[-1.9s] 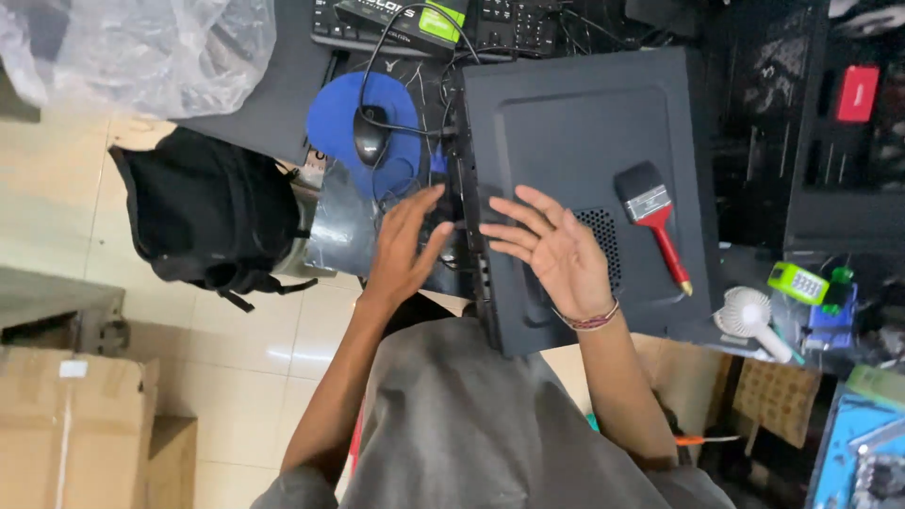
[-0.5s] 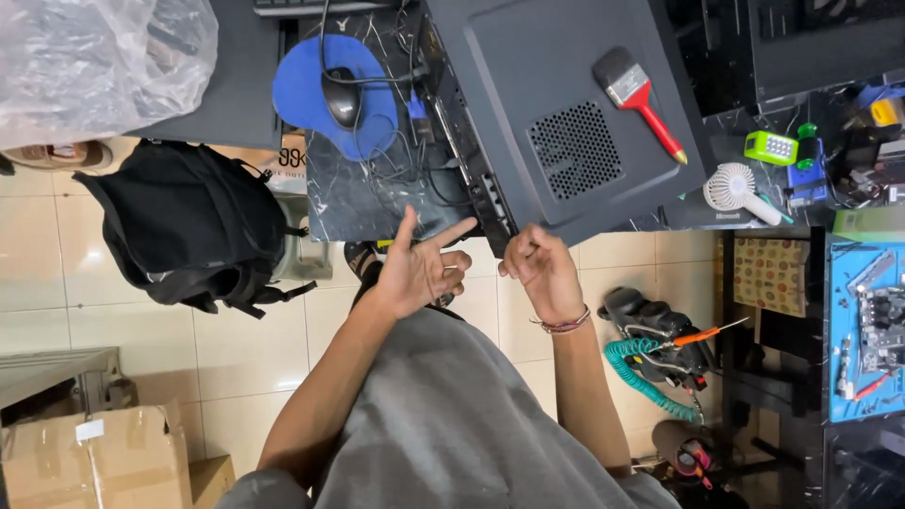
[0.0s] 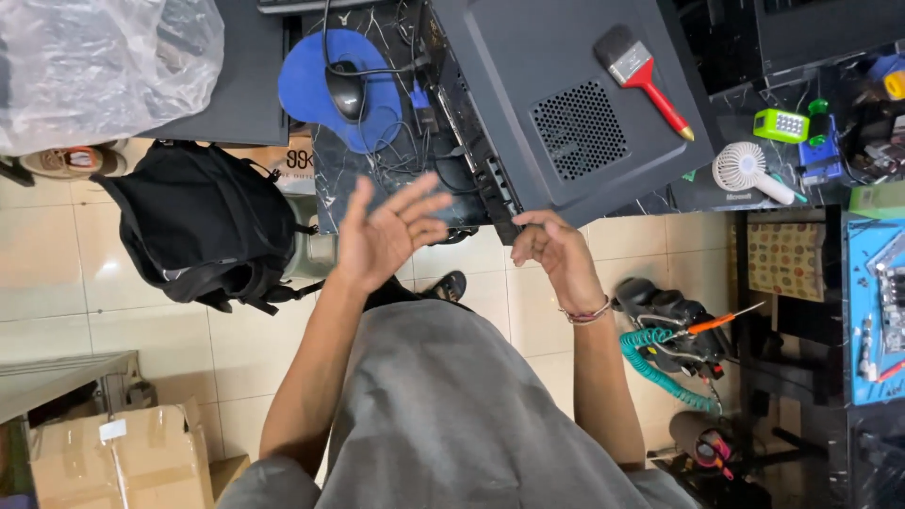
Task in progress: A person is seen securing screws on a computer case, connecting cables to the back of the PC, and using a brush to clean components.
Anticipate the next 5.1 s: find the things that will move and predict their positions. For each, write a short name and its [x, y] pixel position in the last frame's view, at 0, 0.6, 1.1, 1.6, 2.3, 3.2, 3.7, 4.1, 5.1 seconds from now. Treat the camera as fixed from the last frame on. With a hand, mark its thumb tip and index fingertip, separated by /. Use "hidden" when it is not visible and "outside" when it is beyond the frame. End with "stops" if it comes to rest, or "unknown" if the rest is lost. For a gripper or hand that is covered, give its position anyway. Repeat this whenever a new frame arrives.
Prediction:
left hand: [360, 183]/[437, 181] [344, 165]/[424, 220] [329, 134]/[399, 185] [338, 121]/[327, 92] [319, 128]/[320, 94] [310, 133]/[292, 92] [305, 123]/[290, 84] [309, 123]/[295, 84] [318, 130]/[311, 93]
right hand: [552, 225]/[516, 217] [499, 188]/[464, 217] [472, 151]/[440, 189] [381, 135]/[380, 129] [321, 93]/[332, 70] [319, 102]/[328, 73] [317, 104]/[321, 74] stops

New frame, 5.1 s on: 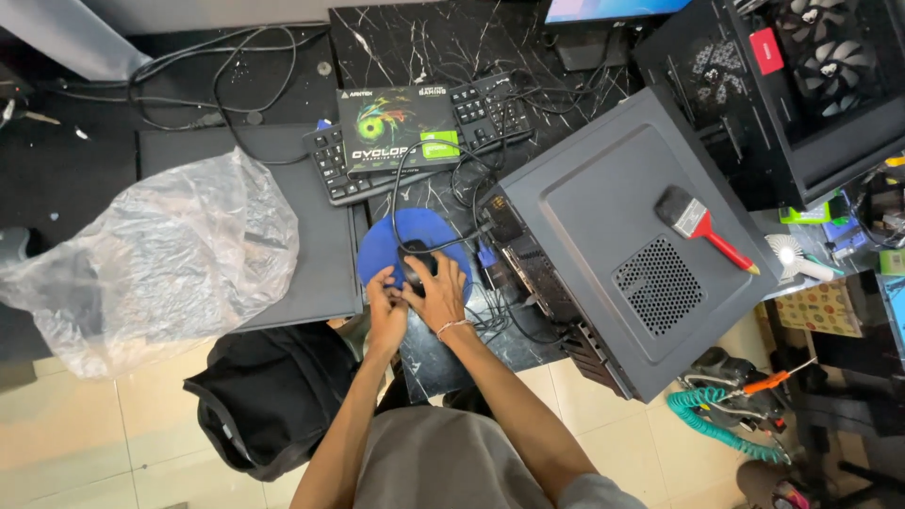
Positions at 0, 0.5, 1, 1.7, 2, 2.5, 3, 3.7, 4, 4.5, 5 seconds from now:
red-handled paintbrush: [703, 228] [703, 228] [703, 228] [703, 228] [703, 228] [703, 228] [703, 228] [744, 217] [840, 205] [832, 170] [834, 171]
left hand: [400, 302]/[390, 270] [401, 303]/[391, 271] [402, 293]/[404, 291] [553, 342]/[555, 294] [724, 469]/[756, 445] [725, 423]/[727, 413] [773, 354]/[768, 344] [812, 255]/[792, 235] [897, 263]/[894, 237] [904, 232]/[895, 203] outside
right hand: [406, 288]/[407, 260] [405, 286]/[405, 260] [425, 308]/[427, 291] [662, 354]/[572, 308] [723, 390]/[664, 351] [814, 446]/[774, 426] [825, 363]/[790, 347] [795, 252]/[785, 235] [872, 249]/[868, 225] [861, 218]/[878, 188] outside

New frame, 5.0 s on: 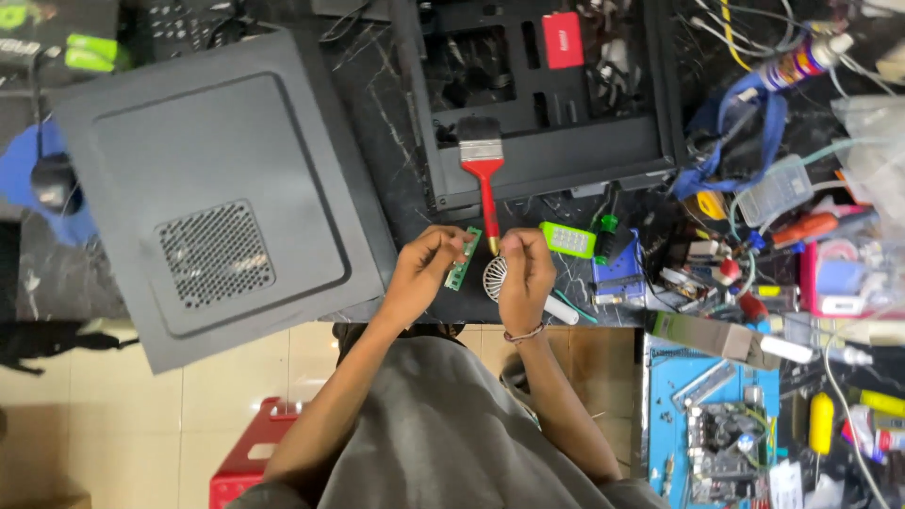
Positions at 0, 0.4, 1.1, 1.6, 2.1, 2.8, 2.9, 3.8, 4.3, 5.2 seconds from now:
thin black USB cable: [187, 288] [187, 288] [187, 288] [187, 288] [193, 288] [204, 290] [206, 290] [198, 288] [194, 290] [143, 299]
left hand: [458, 242]/[465, 260] [353, 278]/[361, 272] [78, 327]/[52, 274] [40, 300]/[31, 263] [106, 299]/[115, 279] [136, 299]/[148, 291] [140, 298]/[151, 291] [144, 296]/[156, 294] [150, 298]/[160, 300] [118, 282]/[118, 250]
right hand: [510, 237]/[504, 246] [394, 271]/[396, 259] [69, 234]/[43, 214] [37, 213]/[9, 170] [39, 210]/[20, 166] [34, 217]/[25, 185] [41, 227]/[27, 212] [38, 249]/[26, 248] [43, 247]/[30, 246] [41, 251]/[33, 250]

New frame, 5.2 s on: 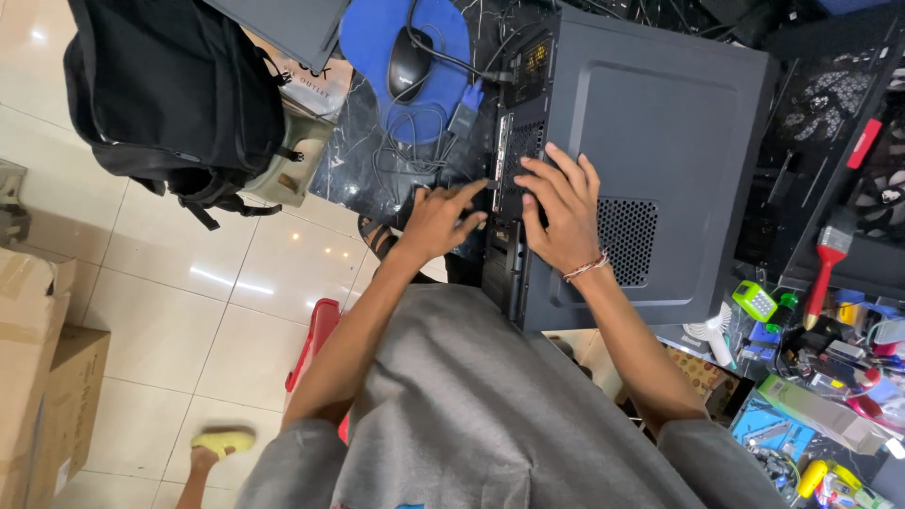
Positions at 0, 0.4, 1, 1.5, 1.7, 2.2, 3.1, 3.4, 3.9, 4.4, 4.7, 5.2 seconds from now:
black power cable: [412, 13] [412, 13] [412, 13] [412, 13] [412, 13] [412, 13] outside outside outside outside outside outside
blue VGA cable with black adapter: [465, 110] [465, 110] [465, 110] [465, 110] [465, 110] [465, 110] hidden hidden [499, 69] [526, 14] [528, 13] outside
left hand: [483, 216]/[487, 181] [493, 194]/[496, 180] [489, 193]/[490, 183] [489, 191]/[489, 182] [489, 190]/[491, 181] [495, 168]/[494, 141] [500, 88]/[505, 72] [491, 97]/[493, 63] [507, 111]/[479, 79] [518, 50]/[505, 13] [514, 35]/[512, 13] [511, 32]/outside
right hand: [529, 191]/[515, 184] [529, 193]/[516, 191] [530, 192]/[517, 188] [531, 192]/[518, 186] [533, 191]/[519, 186] [538, 171]/[527, 158] [551, 63]/[547, 77] stops

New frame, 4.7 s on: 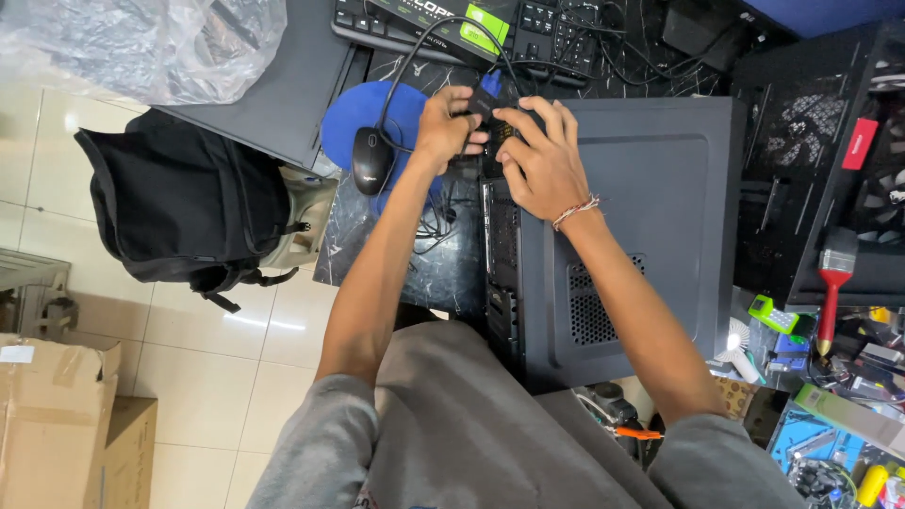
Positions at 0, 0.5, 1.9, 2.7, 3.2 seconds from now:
black wired mouse: [372, 160] [372, 160] [369, 191] hidden hidden
blue mouse pad: [375, 133] [375, 133] [412, 185] stops
black power cable: [397, 76] [417, 74] [440, 123] [463, 103] [476, 5]
blue VGA cable with black adapter: [484, 99] [486, 83] [460, 122] stops
left hand: [476, 115]/[472, 93] [471, 115]/[474, 72] [415, 193]/[399, 154] [444, 126]/[441, 123] [446, 35]/[454, 40]
right hand: [509, 154]/[507, 165] [509, 155]/[507, 166] [509, 156]/[509, 168] [506, 154]/[499, 150] [514, 144]/[499, 129]

